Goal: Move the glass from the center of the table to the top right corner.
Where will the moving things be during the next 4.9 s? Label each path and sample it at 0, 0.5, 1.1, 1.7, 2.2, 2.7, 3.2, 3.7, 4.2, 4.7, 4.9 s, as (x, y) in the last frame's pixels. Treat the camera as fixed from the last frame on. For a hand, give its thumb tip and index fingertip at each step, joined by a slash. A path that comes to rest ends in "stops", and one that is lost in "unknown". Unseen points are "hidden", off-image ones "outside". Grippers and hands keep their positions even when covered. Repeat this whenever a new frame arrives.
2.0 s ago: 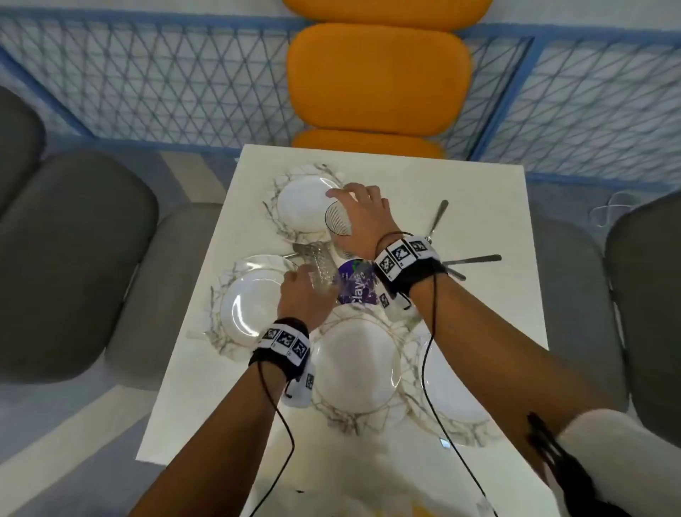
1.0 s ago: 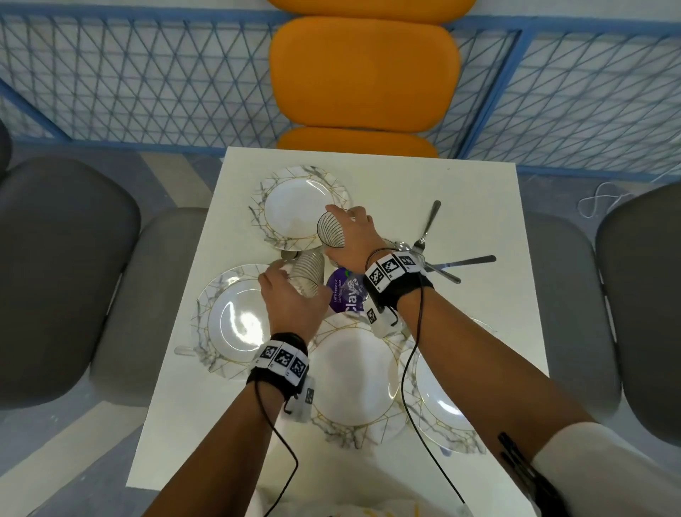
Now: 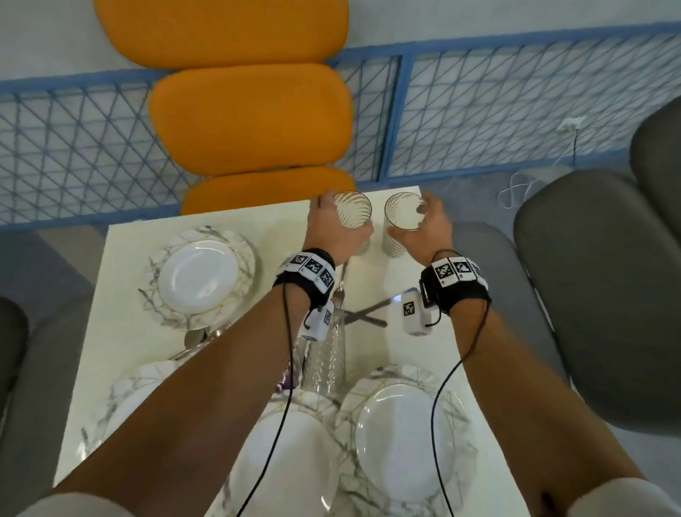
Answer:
ribbed clear glass: (401, 219) (410, 188) (415, 173) stops
ribbed clear glass: (354, 215) (379, 184) (380, 173) (376, 177) stops
ribbed clear glass: (288, 360) (288, 360) (288, 360) (288, 360) (288, 330) (284, 324) (345, 256) (378, 221) (384, 205) (384, 214) (384, 214)
ribbed clear glass: (327, 360) (327, 360) (327, 360) (327, 360) (324, 331) (348, 320) (416, 245) (423, 218) (424, 209) (426, 208) (428, 214)
left hand: (372, 223)/(336, 193) (393, 188)/(359, 164) (402, 176)/(361, 154) (318, 238)/(316, 231) (289, 357)/(252, 346) (278, 339)/(237, 324) (355, 263)/(319, 232) (395, 235)/(359, 203) (407, 220)/(364, 195) (394, 240)/(351, 212) (349, 259)/(343, 254)
right hand: (389, 229)/(422, 199) (402, 193)/(433, 167) (404, 185)/(442, 154) (382, 238)/(400, 210) (294, 363)/(344, 338) (333, 339)/(377, 322) (403, 256)/(435, 225) (412, 225)/(446, 198) (413, 219)/(446, 189) (410, 229)/(461, 188) (410, 246)/(453, 214)

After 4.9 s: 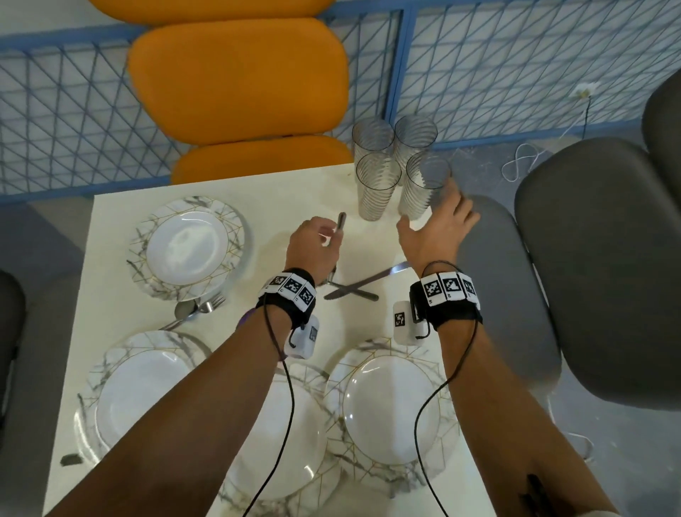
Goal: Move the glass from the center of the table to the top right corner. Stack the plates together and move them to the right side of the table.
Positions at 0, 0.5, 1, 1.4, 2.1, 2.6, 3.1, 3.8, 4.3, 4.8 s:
white marble-rimmed plate: (392, 414) (381, 406) (377, 396) (341, 366) (169, 414) (138, 424) (126, 423) hidden hidden hidden
white marble-rimmed plate: (279, 439) (279, 439) (279, 439) (279, 439) (294, 416) (299, 404) (323, 335) (216, 362) (111, 400) (85, 406)
white marble-rimmed plate: (142, 397) (142, 397) (142, 397) (142, 397) (142, 397) (142, 397) (142, 397) (142, 397) (196, 379) (187, 372)
left hand: (339, 232)/(333, 226) (348, 362)/(339, 356) (340, 348)/(344, 340) (291, 348)/(294, 351) (85, 420)/(94, 415) (56, 439)/(89, 433) (31, 448)/(73, 428) (83, 434)/(121, 408) outside outside
right hand: (401, 219)/(448, 185) (379, 344)/(388, 321) (397, 342)/(408, 332) (386, 310)/(388, 314) (290, 399)/(291, 393) (320, 418)/(333, 405) (364, 362)/(358, 354) (243, 369)/(249, 346) (183, 386)/(200, 364) (194, 364)/(214, 344)

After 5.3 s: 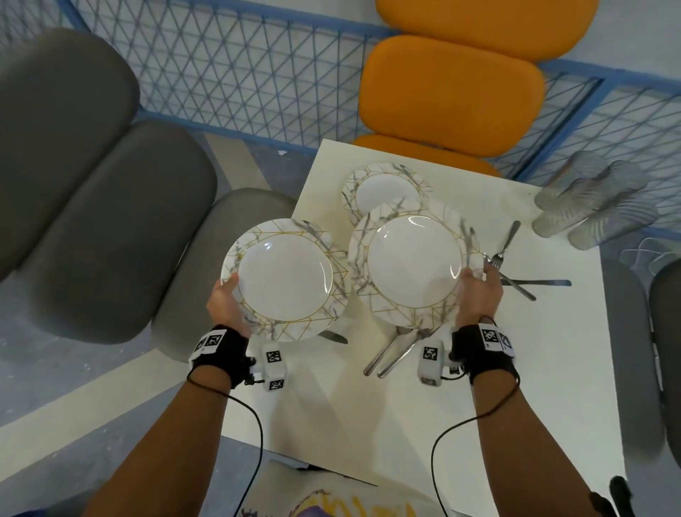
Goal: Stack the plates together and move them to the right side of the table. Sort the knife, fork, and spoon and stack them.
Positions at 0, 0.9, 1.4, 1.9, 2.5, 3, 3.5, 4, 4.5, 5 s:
white marble-rimmed plate: (414, 262) (343, 283) (319, 268) (308, 268) (317, 277) hidden hidden hidden hidden hidden
white marble-rimmed plate: (385, 192) (385, 192) (388, 199) (396, 203) (398, 252) (401, 300) (530, 355) (578, 362) (566, 356) (576, 353)
left hand: (239, 277)/(239, 274) (308, 278)/(304, 272) (288, 260)/(286, 253) (277, 252)/(275, 247) (299, 264)/(292, 264) (347, 268)/(356, 266) (486, 336)/(475, 311) (531, 347)/(518, 324) (520, 342)/(504, 322) (455, 314)/(457, 309)
right hand: (463, 272)/(474, 257) (399, 272)/(407, 255) (415, 209)/(423, 209) (437, 212)/(438, 213) (460, 255)/(462, 240) (469, 294)/(472, 273) (601, 360)/(602, 347) (640, 365)/(633, 353) (625, 360)/(619, 348) (592, 353)/(605, 334)

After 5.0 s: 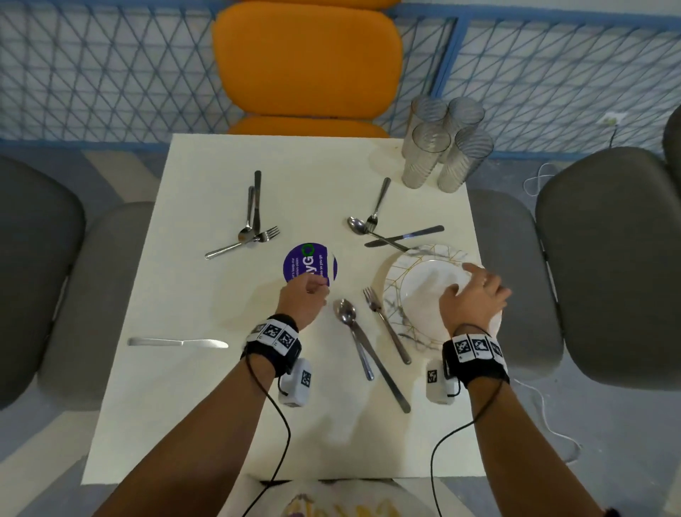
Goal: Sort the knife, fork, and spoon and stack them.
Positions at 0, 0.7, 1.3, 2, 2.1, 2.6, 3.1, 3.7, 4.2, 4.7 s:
steel table knife: (381, 366) (365, 333) (352, 307) (325, 271) (318, 270) (300, 255) (293, 264) (285, 266) (297, 239) (305, 242)
steel table knife: (405, 236) (405, 236) (405, 236) (405, 236) (405, 236) (408, 235) (373, 242) (376, 248) (329, 231) (316, 231)
steel spoon: (354, 335) (354, 335) (331, 310) (325, 318) stops
left hand: (324, 288)/(326, 283) (322, 337)/(345, 314) (320, 322)/(330, 304) (327, 260)/(337, 265) (321, 257)/(331, 261) (301, 252)/(310, 256) (293, 261)/(303, 264) (285, 260)/(295, 262) (300, 241)/(310, 239) (309, 232)/(320, 230)
right hand: (455, 292)/(464, 271) (357, 325)/(361, 320) (356, 307)/(358, 310) (365, 225)/(361, 227) (374, 227)/(367, 226) (367, 268)/(369, 257) (352, 265)/(345, 247) (353, 253)/(346, 251) (324, 210)/(330, 207) (315, 217)/(325, 207)

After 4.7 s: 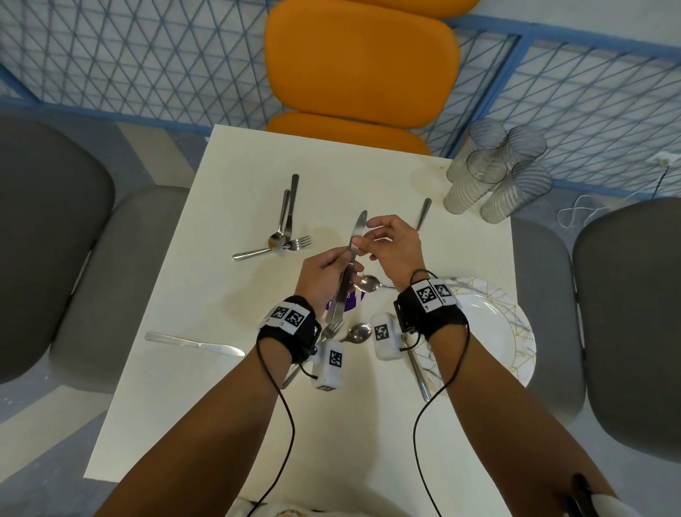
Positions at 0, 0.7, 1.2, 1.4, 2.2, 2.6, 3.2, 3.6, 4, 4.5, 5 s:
steel table knife: (347, 269) (285, 221) (247, 229) (253, 231) (283, 233) (311, 243) (326, 262) (306, 279) (210, 289) (164, 306) (193, 290)
steel table knife: (292, 208) (292, 208) (289, 209) (302, 213) (326, 202) (314, 225) (325, 252) (305, 274) hidden hidden hidden
steel table knife: (195, 343) (195, 343) (195, 343) (195, 343) (195, 343) (195, 343) (195, 343) (195, 343) (195, 343) (214, 342) (223, 329)
left hand: (348, 254)/(359, 253) (285, 241)/(297, 249) (243, 246)/(256, 250) (247, 247)/(262, 252) (281, 235)/(295, 237) (307, 240)/(324, 247) (321, 278)/(333, 286) (298, 300)/(309, 306) (204, 309)/(213, 314) (156, 324)/(165, 329) (179, 308)/(192, 314)
right hand: (356, 239)/(367, 229) (307, 200)/(306, 202) (302, 213)/(289, 211) (307, 214)/(302, 214) (327, 201)/(329, 200) (317, 228)/(320, 229) (333, 217)/(328, 211) (305, 240)/(308, 243) (253, 308)/(248, 303) (235, 354)/(239, 340) (237, 317)/(238, 316)

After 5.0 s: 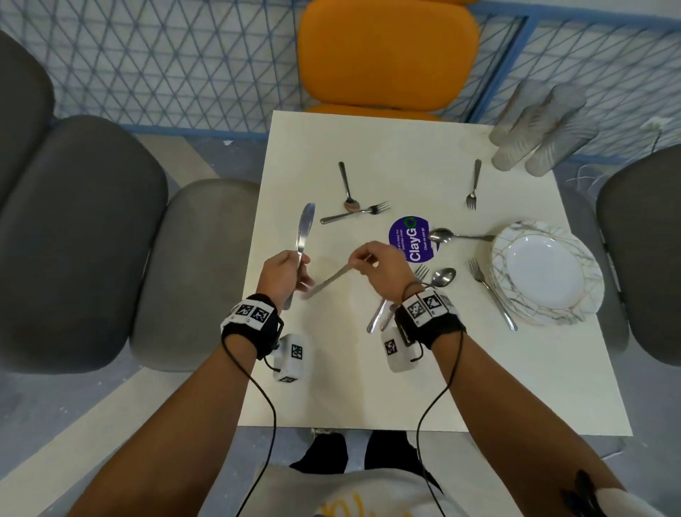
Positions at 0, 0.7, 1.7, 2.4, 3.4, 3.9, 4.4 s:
steel table knife: (301, 245) (379, 255) (461, 258) hidden (450, 286) stops
steel table knife: (332, 278) (385, 244) hidden hidden hidden hidden hidden
left hand: (294, 261)/(308, 264) (376, 257)/(390, 264) (470, 267)/(469, 276) (463, 285)/(452, 277) (461, 282)/(453, 285) (420, 272)/(416, 258) (420, 272)/(417, 265)
right hand: (353, 260)/(353, 260) (393, 216)/(408, 211) (465, 221)/(465, 222) (452, 247)/(458, 235) (452, 241)/(451, 236) (485, 251)/(473, 254) (476, 251)/(474, 252)

